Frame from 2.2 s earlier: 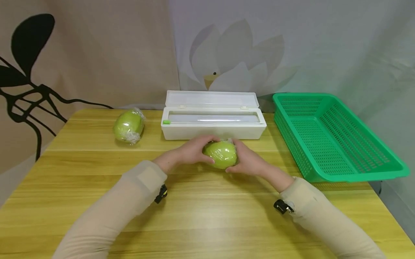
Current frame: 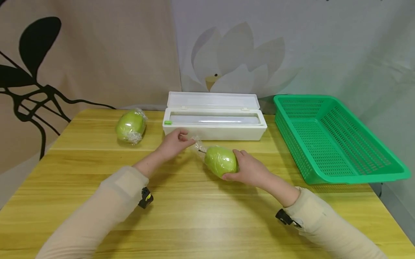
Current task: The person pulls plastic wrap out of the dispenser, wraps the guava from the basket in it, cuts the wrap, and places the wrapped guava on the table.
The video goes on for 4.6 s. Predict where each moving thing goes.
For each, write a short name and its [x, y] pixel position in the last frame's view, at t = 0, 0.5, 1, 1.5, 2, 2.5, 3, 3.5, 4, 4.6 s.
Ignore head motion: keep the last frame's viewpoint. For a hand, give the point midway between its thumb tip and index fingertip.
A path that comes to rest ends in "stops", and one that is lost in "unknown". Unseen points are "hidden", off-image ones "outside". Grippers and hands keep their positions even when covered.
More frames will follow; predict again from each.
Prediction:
left hand: [189, 137] [202, 142] [212, 151] [214, 158] [214, 157] [212, 163] [211, 152] [206, 147] [211, 155] [206, 150]

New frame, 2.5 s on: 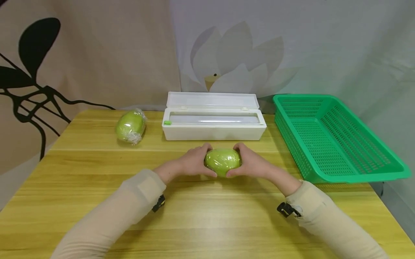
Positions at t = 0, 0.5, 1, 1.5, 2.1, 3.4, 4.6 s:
green guava in plastic wrap: [223, 162] [223, 164] [223, 164] [222, 163] [216, 160] [146, 140] [150, 147]
left hand: [212, 163] [210, 152] [206, 147] [211, 155] [205, 150] [136, 131] [132, 132]
right hand: [226, 162] [226, 159] [227, 160] [227, 160] [221, 157] [152, 141] [163, 148]

